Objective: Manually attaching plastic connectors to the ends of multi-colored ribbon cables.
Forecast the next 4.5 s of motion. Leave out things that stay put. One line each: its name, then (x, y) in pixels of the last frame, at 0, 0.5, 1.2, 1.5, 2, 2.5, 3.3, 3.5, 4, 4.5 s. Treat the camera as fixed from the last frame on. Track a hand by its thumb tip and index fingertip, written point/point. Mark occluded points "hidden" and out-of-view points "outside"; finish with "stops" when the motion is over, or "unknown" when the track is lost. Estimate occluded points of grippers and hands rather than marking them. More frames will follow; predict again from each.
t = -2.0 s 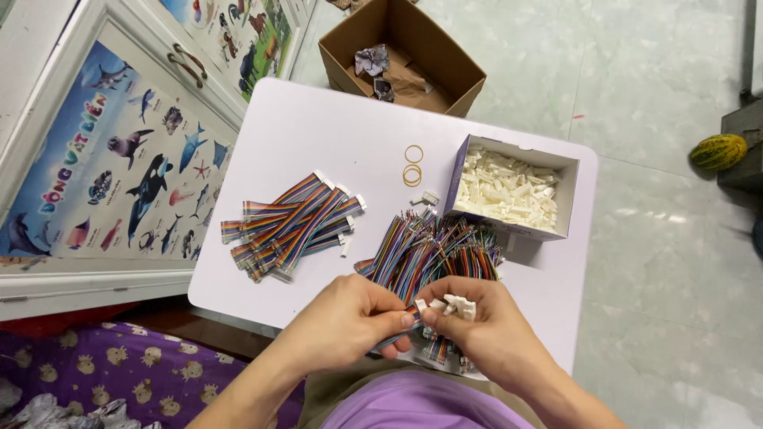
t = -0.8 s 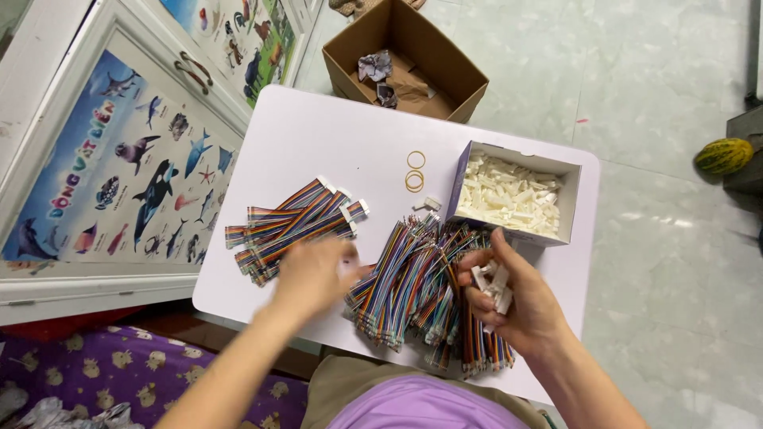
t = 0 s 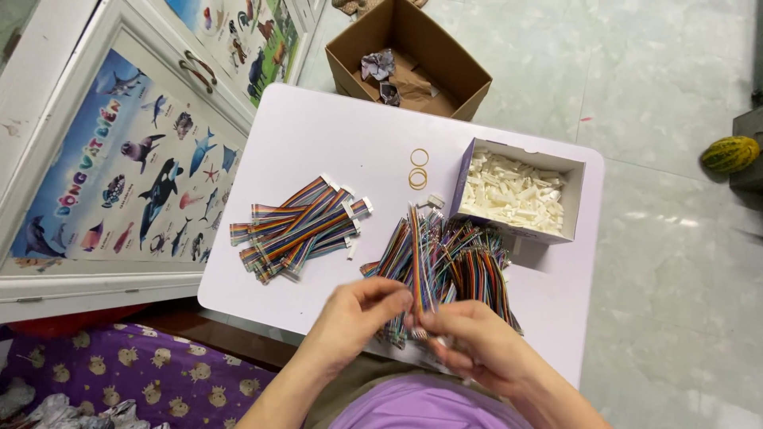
rainbow ribbon cable: (421, 272) (412, 287) (415, 316) (412, 340) (406, 349) (395, 352) (398, 353) (389, 348) (392, 337) (396, 346)
handful of white plastic connectors: (478, 320) (469, 345) (486, 316) (494, 301) hidden hidden hidden (482, 296) (478, 309) (492, 305)
left hand: (404, 299)/(407, 300) (425, 302)/(435, 309) (421, 270)/(434, 276) (442, 305)/(452, 316) (436, 305)/(448, 314) (429, 303)/(442, 314) (434, 300)/(449, 319) (430, 296)/(441, 313) (426, 300)/(440, 307) (430, 309)/(441, 318)
right hand: (429, 316)/(416, 329) (425, 354)/(418, 365) (464, 300)/(440, 317) (454, 269)/(439, 286) (449, 270)/(444, 292) (448, 267)/(427, 300) (439, 274)/(424, 283) (436, 275)/(420, 285) (462, 275)/(446, 273) (463, 310)/(452, 297)

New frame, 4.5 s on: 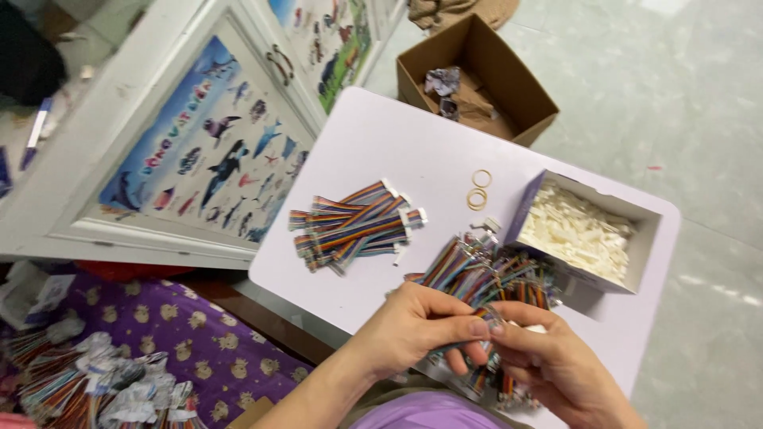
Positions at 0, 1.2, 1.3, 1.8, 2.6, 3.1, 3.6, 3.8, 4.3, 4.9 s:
rainbow ribbon cable: (435, 350) (418, 341) (418, 341) (417, 338) (413, 342) (415, 344) (425, 341) (420, 339) (419, 345) (418, 349)
left hand: (477, 321)/(484, 332) (470, 337)/(464, 354) (471, 338)/(463, 354) (470, 334)/(461, 349) (470, 335)/(459, 347) (472, 335)/(466, 350) (468, 322)/(458, 343) (464, 316)/(463, 339) (468, 318)/(468, 338) (463, 325)/(461, 335)
right hand: (502, 328)/(491, 314) (503, 329)/(484, 321) (502, 329)/(485, 323) (501, 323)/(481, 317) (480, 323)/(478, 317) (484, 327)/(478, 324) (485, 321)/(479, 319) (486, 325)/(477, 322) (491, 320)/(480, 315) (494, 325)/(483, 318)

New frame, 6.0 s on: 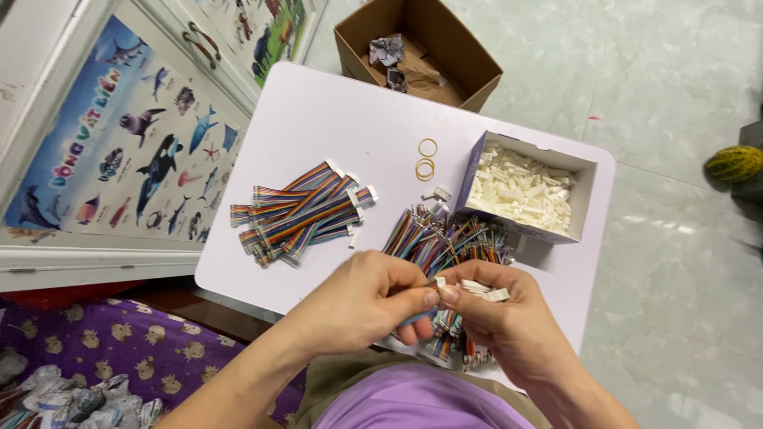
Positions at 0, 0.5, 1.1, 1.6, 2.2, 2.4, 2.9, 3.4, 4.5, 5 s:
rainbow ribbon cable: (399, 322) (390, 317) (390, 292) (315, 197) (315, 183) stops
rainbow ribbon cable: hidden hidden hidden hidden (395, 253) (414, 265) (433, 269) (448, 274) (419, 335) (419, 334)
handful of white plastic connectors: (484, 291) (474, 292) (472, 284) (489, 269) (489, 297) (489, 307) (488, 331) (508, 345) (517, 298) (521, 302)
left hand: (430, 295)/(424, 317) (422, 296)/(418, 316) (419, 295)/(404, 308) (352, 200)/(351, 197) (391, 304)/(377, 299) (382, 285)/(394, 286) (439, 321)/(451, 320) (403, 257)/(468, 294) (455, 295)/(465, 304) (456, 294)/(469, 301)
right hand: (446, 291)/(441, 288) (436, 291)/(434, 292) (436, 279)/(435, 280) (488, 224)/(468, 247) (392, 286)/(394, 318) (432, 304)/(417, 320) (447, 334)/(449, 354) (473, 331)/(466, 352) (480, 268)/(457, 292) (482, 265)/(448, 276)

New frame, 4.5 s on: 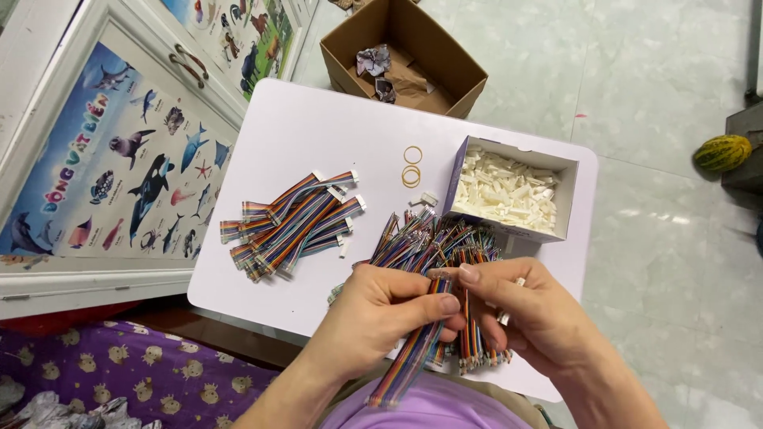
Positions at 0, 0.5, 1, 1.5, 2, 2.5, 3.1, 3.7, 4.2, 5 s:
rainbow ribbon cable: (415, 341) (413, 340) (403, 354) (399, 356) (397, 348) (387, 350) (368, 353) (367, 348) (369, 343) (384, 348)
handful of white plastic connectors: (510, 300) (513, 304) (503, 297) (475, 320) (485, 302) (478, 304) (491, 305) (482, 307) (480, 299) (474, 302)
left hand: (448, 300)/(458, 308) (448, 299)/(462, 305) (444, 298)/(457, 318) (436, 321)/(446, 330) (434, 316)/(446, 319) (434, 321)/(443, 327) (425, 331)/(425, 344) (422, 328)/(422, 339) (429, 324)/(425, 333) (421, 315)/(430, 330)
right hand: (472, 272)/(451, 296) (473, 269)/(441, 282) (455, 271)/(437, 283) (462, 293)/(449, 286) (450, 299)/(438, 297) (451, 308)/(432, 298) (455, 319)/(438, 310) (449, 319)/(437, 310) (445, 310)/(436, 303) (439, 312)/(434, 305)

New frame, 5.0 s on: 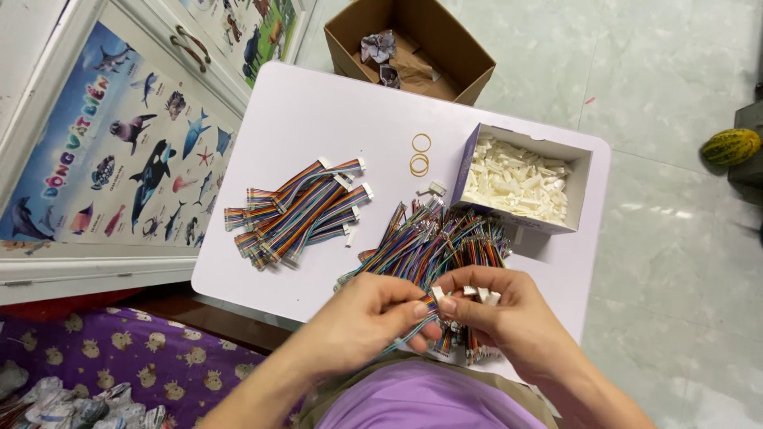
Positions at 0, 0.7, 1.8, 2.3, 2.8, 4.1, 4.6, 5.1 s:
rainbow ribbon cable: (387, 340) (383, 304) (363, 292) (357, 308) (359, 297) (312, 204) stops
rainbow ribbon cable: hidden hidden hidden hidden hidden (409, 265) (410, 292) (465, 243)
handful of white plastic connectors: (480, 294) (478, 284) (488, 288) (484, 316) (478, 308) hidden (466, 335) hidden
left hand: (427, 307)/(435, 322) (421, 304)/(409, 316) unknown
right hand: (444, 304)/(439, 296) (440, 290)/(435, 284) (450, 291)/(447, 283) (453, 317)/(452, 306) (445, 303)/(441, 300) (423, 302)/(417, 326) (428, 351)/(446, 372) (483, 291)/(475, 315)

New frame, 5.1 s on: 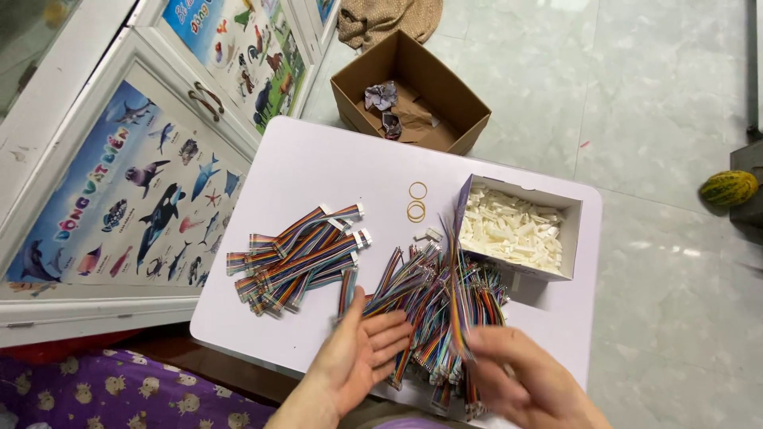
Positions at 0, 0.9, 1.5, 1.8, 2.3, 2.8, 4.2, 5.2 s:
rainbow ribbon cable: (457, 286) (393, 259) (398, 330) (394, 337) (390, 338) (390, 335) (379, 322) (364, 336)
handful of white plastic connectors: hidden hidden hidden hidden hidden hidden (448, 309) (451, 346)
left hand: (362, 294)/(408, 316) (376, 216)/(394, 216) (427, 289)/(432, 298) (423, 300)/(429, 308) (417, 300)/(423, 308) (417, 300)/(423, 310) (410, 280)/(422, 283) (404, 300)/(412, 310)
right hand: (476, 334)/(469, 359) (428, 322)/(420, 333) (434, 257)/(428, 279) (434, 260)/(436, 288) (430, 260)/(439, 298) (429, 260)/(448, 294) (430, 270)/(421, 271) (427, 297)/(417, 297)

